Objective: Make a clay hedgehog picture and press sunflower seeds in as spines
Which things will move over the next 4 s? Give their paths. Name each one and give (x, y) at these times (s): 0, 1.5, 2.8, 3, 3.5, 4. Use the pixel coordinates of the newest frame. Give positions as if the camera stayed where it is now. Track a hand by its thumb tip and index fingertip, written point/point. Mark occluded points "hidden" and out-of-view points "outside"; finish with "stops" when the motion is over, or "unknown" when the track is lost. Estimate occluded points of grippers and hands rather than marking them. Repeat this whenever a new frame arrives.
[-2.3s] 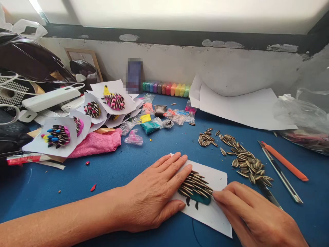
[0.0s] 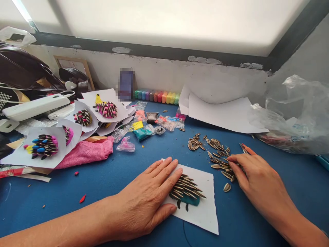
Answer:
striped sunflower seed: hidden (231, 166) (219, 188) (222, 190) (227, 193) (203, 204)
right hand: (232, 161)/(228, 162) (238, 171)/(231, 167) (221, 188)/(218, 187) (217, 191)/(221, 189) (227, 192)/(230, 196) (213, 212)/(206, 206)

